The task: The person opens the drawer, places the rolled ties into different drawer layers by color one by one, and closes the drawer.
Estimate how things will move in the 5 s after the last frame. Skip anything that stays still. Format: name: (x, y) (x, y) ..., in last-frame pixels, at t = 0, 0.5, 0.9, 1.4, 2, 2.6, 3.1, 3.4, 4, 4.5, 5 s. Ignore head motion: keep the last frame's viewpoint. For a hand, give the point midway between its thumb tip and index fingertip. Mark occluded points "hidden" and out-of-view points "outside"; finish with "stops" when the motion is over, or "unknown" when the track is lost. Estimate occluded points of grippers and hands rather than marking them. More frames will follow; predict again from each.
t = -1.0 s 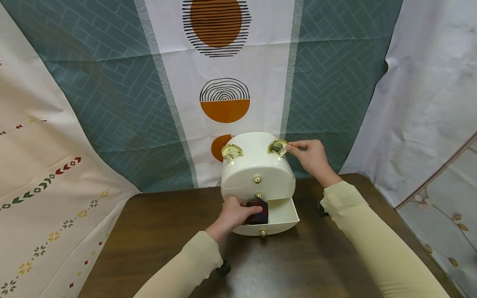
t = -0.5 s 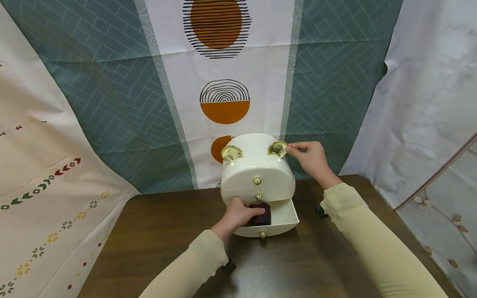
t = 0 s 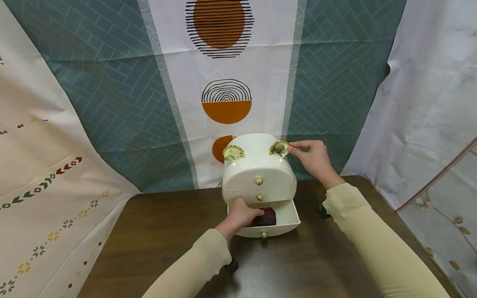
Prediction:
left hand: (256, 214) (254, 217) (251, 216) (250, 207) (263, 231) (267, 241) (264, 238) (265, 236) (265, 234) (263, 232) (262, 229)

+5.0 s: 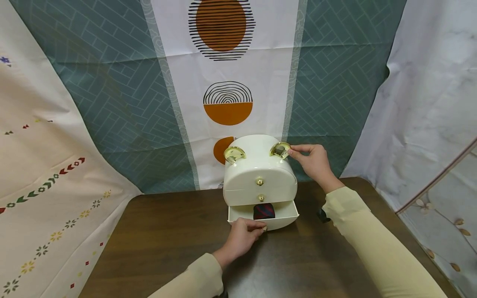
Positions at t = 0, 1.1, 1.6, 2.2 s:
cream drawer with gold knob: (264, 219) (262, 213) (262, 209) (261, 207)
left hand: (263, 230) (261, 221) (261, 216) (260, 213)

